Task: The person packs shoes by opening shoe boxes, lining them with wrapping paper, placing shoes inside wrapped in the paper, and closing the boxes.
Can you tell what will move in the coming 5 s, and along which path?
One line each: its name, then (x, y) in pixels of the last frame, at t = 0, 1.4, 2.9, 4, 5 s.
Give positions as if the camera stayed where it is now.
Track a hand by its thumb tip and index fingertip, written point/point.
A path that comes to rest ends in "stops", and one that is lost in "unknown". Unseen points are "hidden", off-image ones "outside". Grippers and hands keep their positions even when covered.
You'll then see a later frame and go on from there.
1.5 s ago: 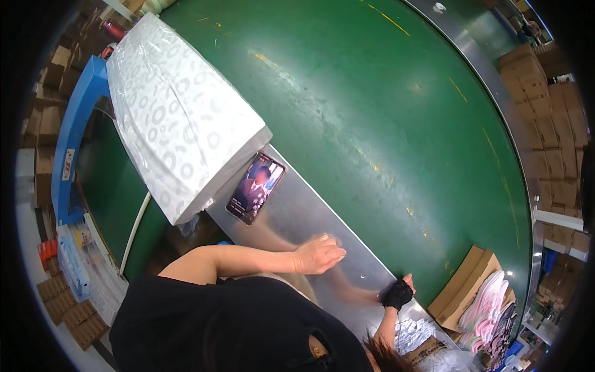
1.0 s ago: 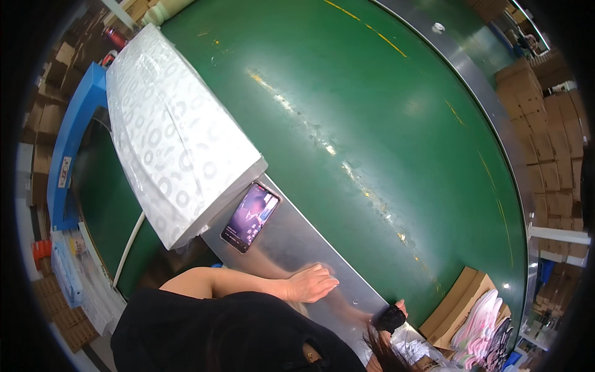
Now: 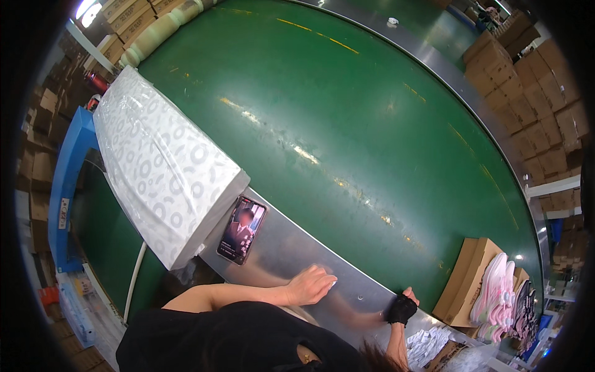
brown cardboard shoe box: (470, 281) (470, 281) (465, 278) (440, 248) (414, 229)
pink and white sneaker: (505, 293) (505, 293) (505, 293) (505, 293) (445, 289)
right hand: (409, 287)/(403, 296) (414, 283)/(410, 284) (450, 303)/(443, 298) (440, 283)/(431, 280) (442, 299)/(445, 300)

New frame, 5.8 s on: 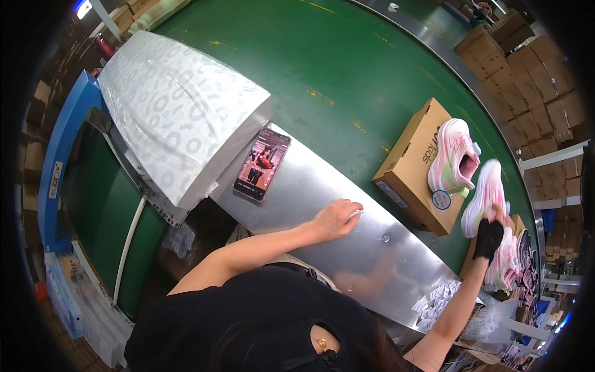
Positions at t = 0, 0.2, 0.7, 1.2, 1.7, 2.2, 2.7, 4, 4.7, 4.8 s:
brown cardboard shoe box: (420, 169) (420, 169) (420, 169) (420, 169) (424, 154) (437, 183) (428, 174) (415, 158) (443, 171) (443, 171)
pink and white sneaker with tag: (453, 160) (455, 159) (450, 157) (337, 269) (350, 276) stops
pink and white sneaker: (486, 197) (476, 184) (480, 161) (370, 236) (380, 238) stops
small white desiccant packet: (356, 213) (359, 216) (358, 216) (387, 195) (363, 193) (372, 158) (388, 159) stops
patterned white wrapping paper sheet: hidden hidden hidden hidden hidden hidden hidden (170, 119) (412, 123) (419, 135)
left hand: (357, 217)/(360, 210) (359, 218)/(362, 211) (359, 216)/(361, 207) (384, 193)/(388, 183) (367, 192)/(370, 181) (370, 149)/(380, 145) (382, 157)/(383, 135) (98, 61)/(98, 58) (476, 149)/(488, 105) (430, 145)/(446, 112)
right hand: (486, 215)/(494, 205) (473, 180)/(478, 168) (464, 183)/(469, 175) (386, 283)/(377, 276) (408, 196)/(425, 173) (485, 242)/(492, 236) (463, 254)/(445, 250) (383, 195)/(379, 180) (493, 170)/(488, 175) (506, 200)/(502, 204)

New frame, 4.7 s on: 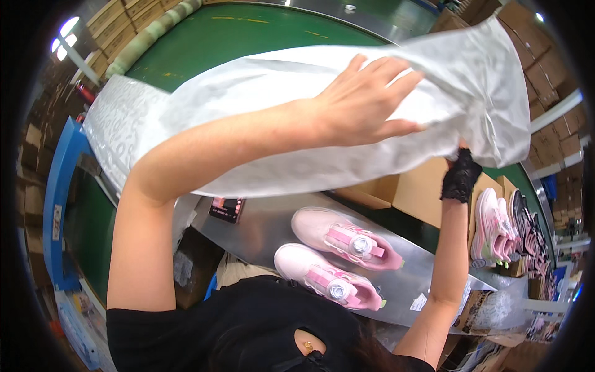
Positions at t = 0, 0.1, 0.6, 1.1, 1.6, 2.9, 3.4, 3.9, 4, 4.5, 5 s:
brown cardboard shoe box: (400, 189) (400, 189) (400, 189) (400, 189) (400, 189) (400, 189) (400, 189) (400, 189) (400, 189) (370, 118) (343, 118)
pink and white sneaker with tag: (327, 279) (327, 279) (327, 279) (327, 279) (394, 155) hidden hidden hidden hidden hidden hidden
pink and white sneaker: (346, 239) (346, 239) (346, 239) (346, 239) (346, 239) (346, 239) (347, 241) (351, 163) (348, 132) (352, 124) hidden
patterned white wrapping paper sheet: (344, 121) (363, 130) (429, 127) (407, 118) (390, 118) (365, 116) (364, 125) (364, 125) (364, 125) (391, 124) hidden
left hand: (406, 126)/(409, 79) (369, 136)/(378, 100) (288, 109)/(284, 129) (276, 116)/(275, 112) (262, 105)/(256, 101) (347, 128)/(346, 112) (342, 203)/(351, 175) (327, 186)/(328, 139) (329, 156)/(324, 118) (351, 125)/(348, 135) (295, 116)/(292, 120)
right hand: (457, 144)/(454, 150) (484, 170)/(482, 176) (494, 237)/(502, 244) (394, 288)/(406, 278) (420, 242)/(424, 227) (375, 168)/(387, 158) (389, 256)/(386, 255) (385, 208)/(373, 210) (382, 207)/(371, 209) (388, 173)/(386, 171) (381, 174)/(373, 151)

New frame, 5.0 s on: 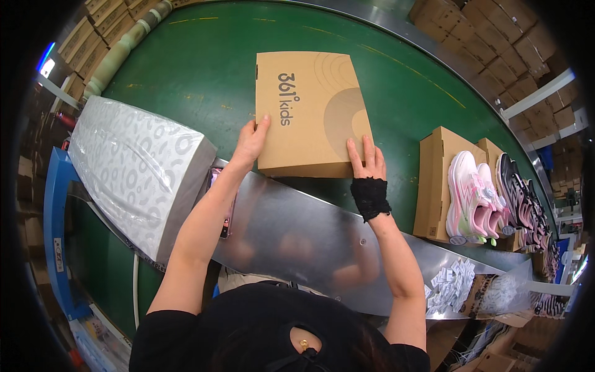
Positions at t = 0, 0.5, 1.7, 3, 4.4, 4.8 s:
brown cardboard shoe box: (311, 113) (282, 114) (68, 248) stops
brown cardboard shoe box: (442, 184) (442, 184) (442, 184) (454, 190) (412, 162) (413, 165)
pink and white sneaker with tag: (465, 197) (465, 197) (469, 204) (315, 277) stops
pink and white sneaker: (488, 200) (488, 200) (493, 213) (346, 248) stops
left hand: (266, 115)/(265, 118) (212, 114)/(237, 112) (123, 188)/(143, 172) (381, 246)/(377, 221) (187, 160)/(188, 149) (152, 190)/(138, 173)
right hand: (363, 164)/(351, 141) (391, 213)/(397, 166) (452, 237)/(467, 223) (423, 229)/(441, 206) (456, 272)/(461, 265) (366, 211)/(360, 190)

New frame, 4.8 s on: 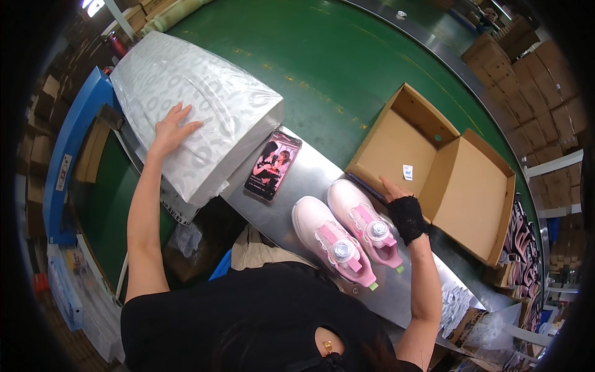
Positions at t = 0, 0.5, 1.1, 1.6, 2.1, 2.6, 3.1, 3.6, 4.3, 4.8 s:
brown cardboard shoe box: (434, 172) (431, 160) (419, 175) stops
pink and white sneaker with tag: (333, 241) (333, 241) (333, 241) (333, 241) (333, 241) (452, 111) (528, 147) (393, 129) hidden hidden
patterned white wrapping paper sheet: (195, 112) (191, 110) (381, 70) (430, 130) (440, 144) (471, 120) (416, 100) (422, 110) (435, 141) (428, 132)
left hand: (198, 127)/(188, 109) (138, 76)/(139, 79) (515, 109)/(497, 76) (372, 131)/(356, 105) (350, 107)/(347, 113) (331, 108)/(325, 106) (304, 101)/(300, 100) (307, 48)/(310, 48) (388, 153)/(393, 129) (359, 227)/(379, 200)
right hand: (388, 198)/(387, 178) (383, 185)/(376, 168) (481, 144)/(478, 140) (525, 246)/(523, 240) (391, 275)/(398, 266) (475, 163)/(469, 156) (530, 174)/(522, 165) (398, 138)/(400, 140) (449, 202)/(460, 191) (398, 255)/(391, 252)

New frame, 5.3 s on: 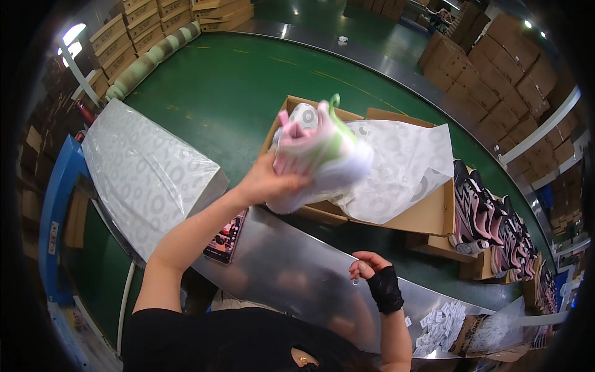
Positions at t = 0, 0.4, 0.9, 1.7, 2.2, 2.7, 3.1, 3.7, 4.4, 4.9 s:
brown cardboard shoe box: (358, 177) (363, 165) (322, 157) (325, 169) (225, 188) (90, 254) (86, 313) stops
pink and white sneaker: (316, 158) (340, 170) hidden hidden hidden hidden hidden hidden hidden hidden
brown cardboard shoe box: (437, 244) (437, 244) (437, 244) (437, 244) (437, 244) (437, 244) (437, 244) (437, 244) (437, 244) (434, 205)
black and pink sneaker: (468, 209) (468, 209) (468, 209) (468, 209) (468, 209) (468, 209) (468, 209) (463, 206) (384, 258) (309, 315)
black and pink sneaker: (486, 209) (486, 209) (486, 209) (486, 209) (486, 209) (486, 209) (486, 209) (487, 210) (438, 259) (353, 297)
left hand: (306, 177)/(304, 153) (343, 171)/(339, 180) (281, 153)/(282, 162) (279, 142)/(296, 154) (154, 172)/(175, 165) (84, 270)/(97, 270) (112, 214)/(119, 193) (200, 214)/(204, 189) (277, 237)/(277, 212) (378, 293)/(355, 284)
right hand: (359, 263)/(354, 254) (376, 223)/(380, 215) (362, 208)/(353, 183) (381, 203)/(370, 171) (413, 267)/(414, 249) unknown

